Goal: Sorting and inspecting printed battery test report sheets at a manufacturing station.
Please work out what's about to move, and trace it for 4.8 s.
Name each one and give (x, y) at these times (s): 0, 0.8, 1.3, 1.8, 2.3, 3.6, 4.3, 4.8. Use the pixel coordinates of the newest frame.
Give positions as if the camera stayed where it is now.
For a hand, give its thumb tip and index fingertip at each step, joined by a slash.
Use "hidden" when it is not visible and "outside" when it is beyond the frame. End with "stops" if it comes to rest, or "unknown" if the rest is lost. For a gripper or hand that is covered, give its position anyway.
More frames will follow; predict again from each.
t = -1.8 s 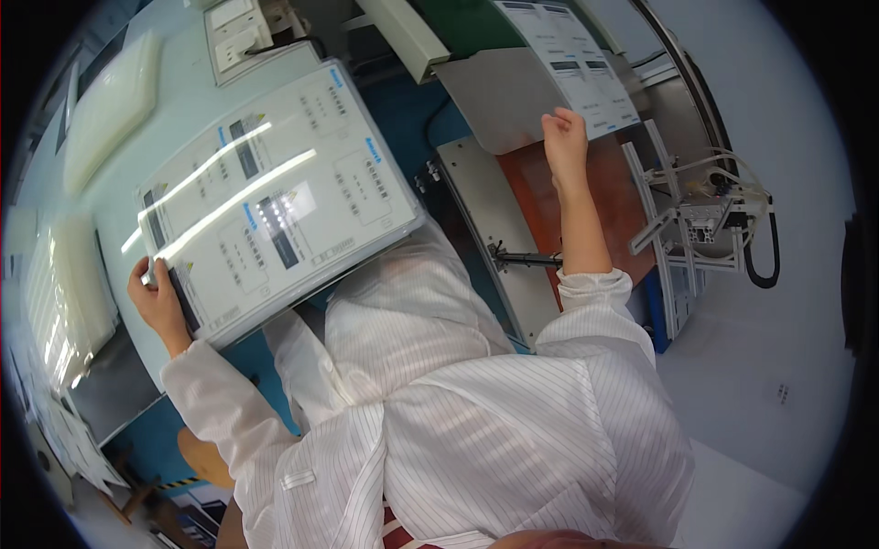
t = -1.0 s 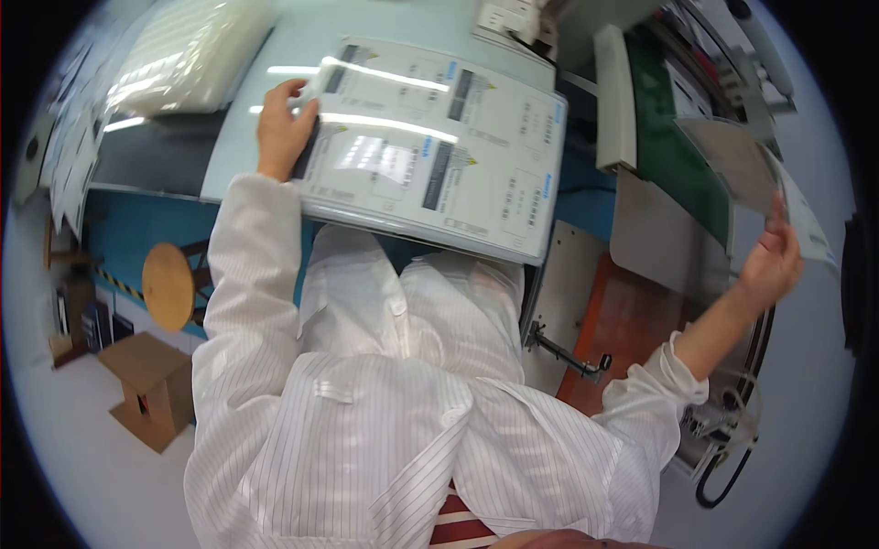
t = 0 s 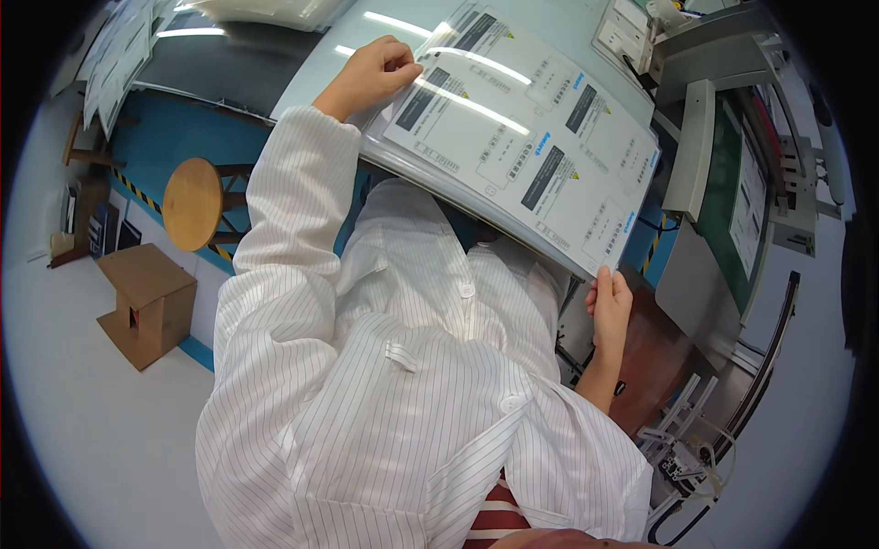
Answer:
printed label sheet: (749, 206) (749, 206) (749, 206) (742, 286) (737, 283) (510, 144) (526, 141) (532, 144)
left hand: (418, 69)/(407, 72) (403, 67)/(390, 65) (395, 57)/(385, 60) (392, 57)/(380, 62) (397, 61)/(384, 66) (416, 43)/(420, 64) (445, 52)/(428, 51) (435, 55)/(406, 46)
right hand: (603, 266)/(594, 281) (597, 264)/(604, 277) (692, 314)/(694, 320) (700, 327)/(697, 328) (705, 318)/(701, 326) (660, 245)/(663, 253) (618, 246)/(620, 253) (617, 248)/(627, 254)

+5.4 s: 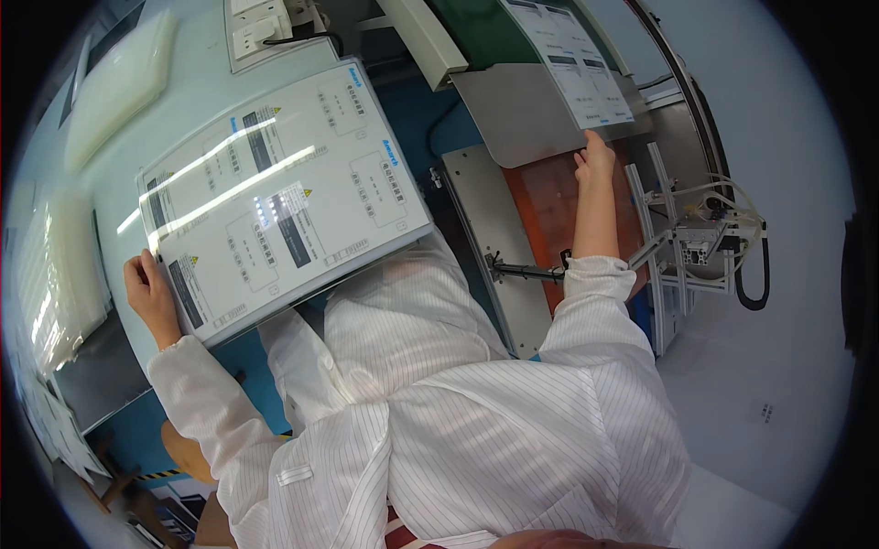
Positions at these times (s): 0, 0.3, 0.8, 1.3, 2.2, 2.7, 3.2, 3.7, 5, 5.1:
printed label sheet: (574, 62) (581, 76) (582, 13) (232, 161) (275, 196) (283, 196) (283, 196) (283, 196) (283, 196) hidden
printed label sheet: hidden outside outside outside outside outside outside (570, 41) (222, 199) (235, 223)
left hand: (145, 251)/(148, 260) (148, 247)/(152, 257) (151, 246)/(152, 254) (147, 252)/(170, 254) (164, 264)/(163, 274) (158, 263)/(155, 266) (153, 268)/(153, 270) (153, 268)/(153, 273) (126, 267)/(160, 258) (139, 262)/(160, 256)
right hand: (586, 129)/(586, 134) (596, 130)/(598, 135) (618, 19)/(628, 11) (485, 79)/(475, 50) (422, 197)/(430, 177) (446, 169)/(445, 157) (568, 108)/(565, 108) (591, 98)/(582, 104) (454, 127)/(430, 98) (439, 166)/(419, 146)

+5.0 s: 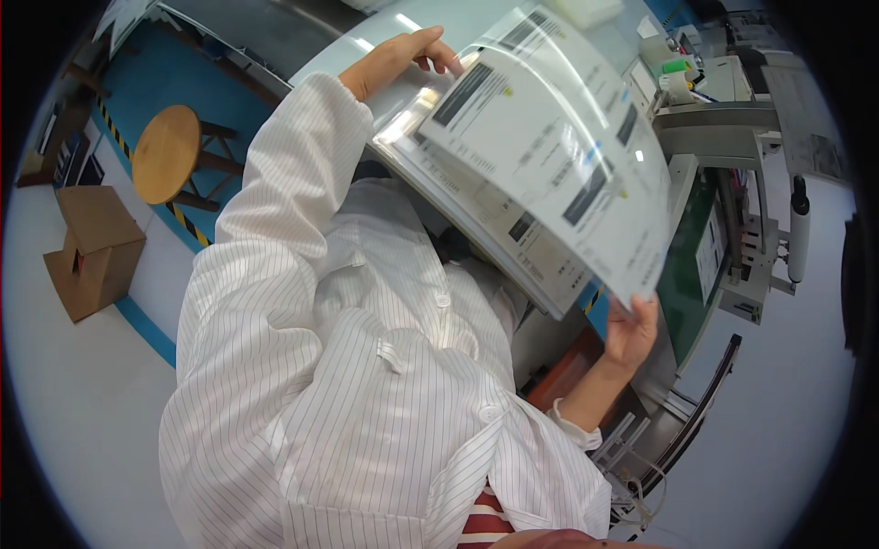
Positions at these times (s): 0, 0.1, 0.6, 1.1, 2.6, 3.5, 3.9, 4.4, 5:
printed label sheet: (556, 151) (532, 163) (514, 166) (529, 175) (505, 170) (505, 170) (505, 170) (505, 170) hidden
printed label sheet: (710, 254) (710, 254) (710, 254) (710, 254) (710, 254) (690, 307) (693, 304) (670, 274) (513, 161)
left hand: (449, 39)/(452, 75) (451, 53)/(450, 74) (435, 76)/(425, 76) (429, 75)/(421, 72) (417, 71)/(414, 69) (423, 71)/(421, 68) (430, 73)/(421, 70) (439, 74)/(431, 73) (449, 81)/(432, 86)
right hand: (640, 301)/(646, 274) (604, 300)/(605, 277) (572, 294)/(567, 296) (568, 294)/(577, 296) (658, 356)/(653, 350) (662, 312)/(666, 318) (666, 319)/(673, 315) (649, 325)/(656, 314) (545, 293)/(546, 262)

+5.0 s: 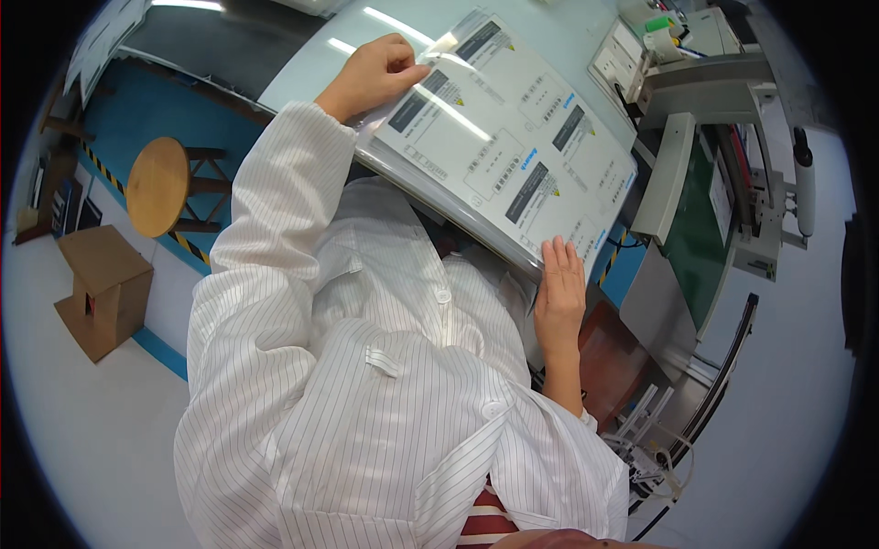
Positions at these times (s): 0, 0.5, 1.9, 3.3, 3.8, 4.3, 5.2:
printed label sheet: (504, 144) (533, 155) (507, 158) (502, 147) (502, 147) (502, 147) hidden
printed label sheet: (720, 199) (720, 199) (720, 199) (720, 199) (710, 275) (744, 273) (529, 170)
left hand: (426, 71)/(410, 78) (410, 74)/(391, 76) (393, 56)/(388, 45) (389, 59)/(388, 50) (390, 58)/(389, 50) (400, 62)/(402, 52) (422, 75)/(416, 83)
right hand: (553, 274)/(551, 243) (547, 273)/(548, 245) (586, 240)/(572, 224) (675, 322)/(668, 315) (679, 306)/(673, 306) (742, 304)/(751, 296) (583, 307)/(582, 297)

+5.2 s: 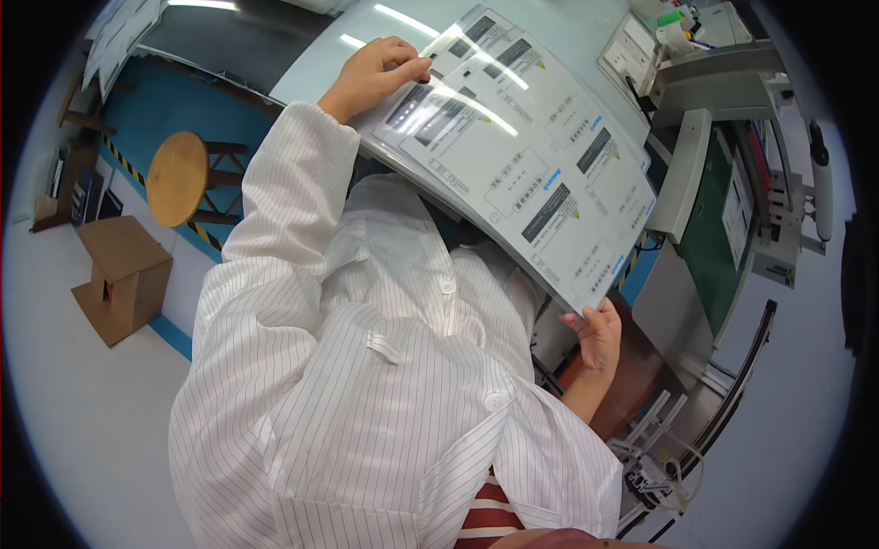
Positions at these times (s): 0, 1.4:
left hand: (426, 70)/(421, 79) (415, 68)/(412, 48)
right hand: (592, 306)/(592, 296) (588, 284)/(587, 276)

